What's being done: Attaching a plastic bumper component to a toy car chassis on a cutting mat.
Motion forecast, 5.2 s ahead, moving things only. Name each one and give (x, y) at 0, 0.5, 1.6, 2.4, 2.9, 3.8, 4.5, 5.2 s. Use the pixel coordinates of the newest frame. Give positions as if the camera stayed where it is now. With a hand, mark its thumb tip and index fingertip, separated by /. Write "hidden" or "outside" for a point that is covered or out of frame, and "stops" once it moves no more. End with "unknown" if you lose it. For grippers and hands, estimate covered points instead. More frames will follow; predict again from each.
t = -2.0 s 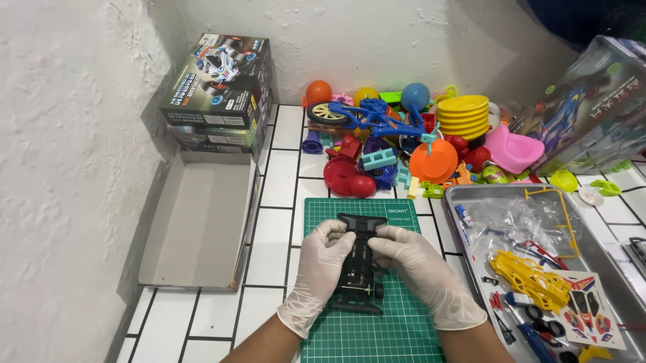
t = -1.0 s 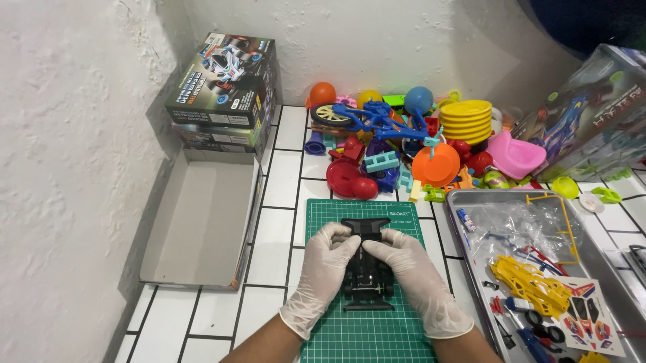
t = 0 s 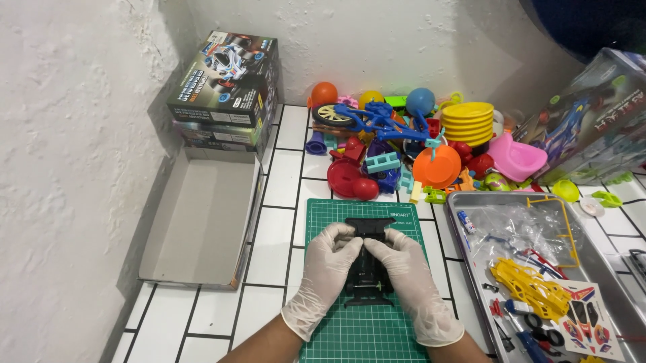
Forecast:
black toy car chassis: (367, 263) (360, 263) (359, 262) (360, 261) (382, 295) (390, 344) (402, 346) (401, 337)
thin black plastic bumper piece: (505, 340) (505, 340) (505, 340) (512, 326) (480, 315) (430, 297) (421, 311) hidden
left hand: (361, 241)/(359, 235) (354, 236)/(353, 234) (352, 238)/(351, 234) (353, 238)/(352, 233) (374, 263)/(372, 264) (379, 314)/(374, 313) (397, 318)/(393, 320) (396, 308)/(415, 299)
right hand: (364, 241)/(358, 234) (375, 243)/(367, 230) (516, 340)/(513, 329) (506, 341)/(501, 313) (478, 322)/(461, 302) (436, 310)/(422, 293) (425, 322)/(413, 315) (427, 318)/(413, 307)

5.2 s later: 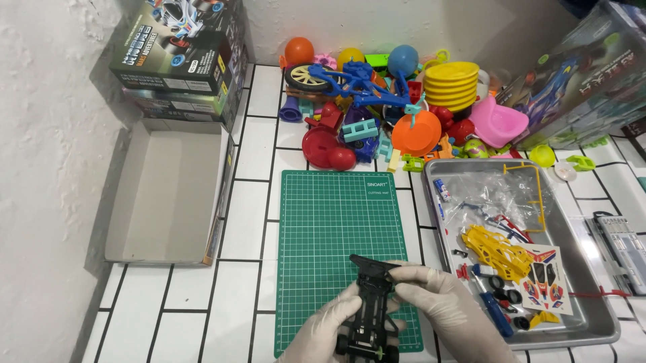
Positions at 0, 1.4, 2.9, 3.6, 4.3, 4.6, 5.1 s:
black toy car chassis: (370, 311) (380, 314) (381, 313) (385, 317) (386, 318) (384, 319) (381, 318)
left hand: (364, 288)/(385, 275) outside/(383, 327) (373, 318)/(390, 268) (379, 325)/(391, 265) (376, 331)/(393, 269) stops

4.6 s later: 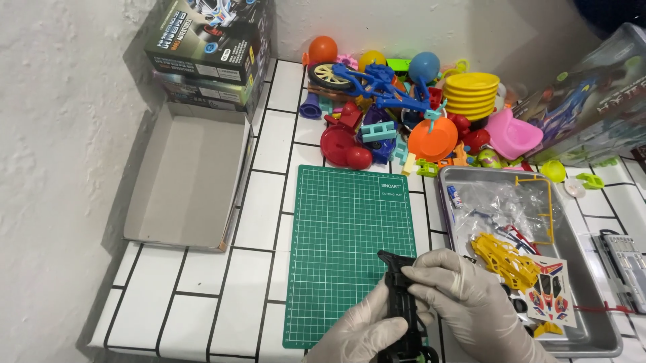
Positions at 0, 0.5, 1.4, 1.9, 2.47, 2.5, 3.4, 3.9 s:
black toy car chassis: (401, 311) (399, 309) (395, 311) (394, 310) (382, 313) (382, 313) (388, 332) (387, 334)
left hand: (402, 315)/(418, 264) (400, 316)/(415, 266) (393, 319)/(416, 268) (395, 316)/(413, 269) (369, 286)/(371, 277) (368, 285)/(370, 277) (386, 302)/(410, 300) (375, 308)/(372, 298)
right hand: (414, 288)/(402, 274) (413, 286)/(401, 271) (412, 293)/(399, 276) (411, 292)/(399, 274) (404, 298)/(400, 277) (406, 298)/(403, 277) (401, 311)/(396, 299) (398, 310)/(401, 301)

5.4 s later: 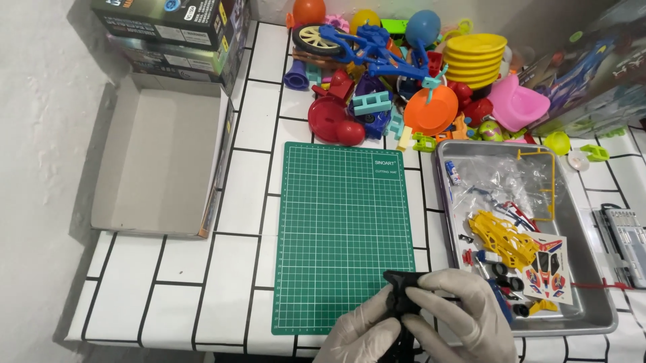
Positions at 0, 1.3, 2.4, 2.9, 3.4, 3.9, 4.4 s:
black toy car chassis: (402, 318) (400, 320) (396, 316) (395, 312) (394, 313) (389, 316) (384, 316)
left hand: (397, 326)/(421, 279) (393, 320)/(404, 280) (395, 313)/(412, 278) (393, 309)/(411, 276) (390, 318)/(424, 286) (390, 318)/(420, 297) (378, 295)/(406, 293)
right hand: (405, 312)/(412, 289) (406, 312)/(407, 293) (400, 309)/(402, 291) (400, 301)/(399, 285) (404, 311)/(400, 292) (401, 310)/(385, 295) (397, 302)/(382, 286)

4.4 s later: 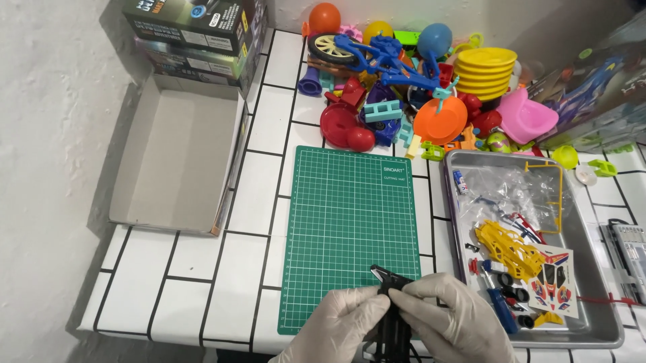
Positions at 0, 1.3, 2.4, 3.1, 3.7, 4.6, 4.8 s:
black toy car chassis: (393, 320) (385, 320) (396, 329) (398, 330) (403, 331) (394, 326) (393, 325)
left hand: (389, 298)/(415, 297) (382, 291)/(400, 316) (384, 317)/(400, 301) (389, 324)/(402, 312) (388, 331)/(404, 307) (385, 317)/(391, 295) (382, 310)/(397, 297)
right hand: (405, 307)/(392, 290) (417, 298)/(388, 288) (409, 333)/(405, 313) (415, 330)/(413, 304) (421, 329)/(414, 302) (405, 327)/(398, 301) (399, 327)/(401, 309)

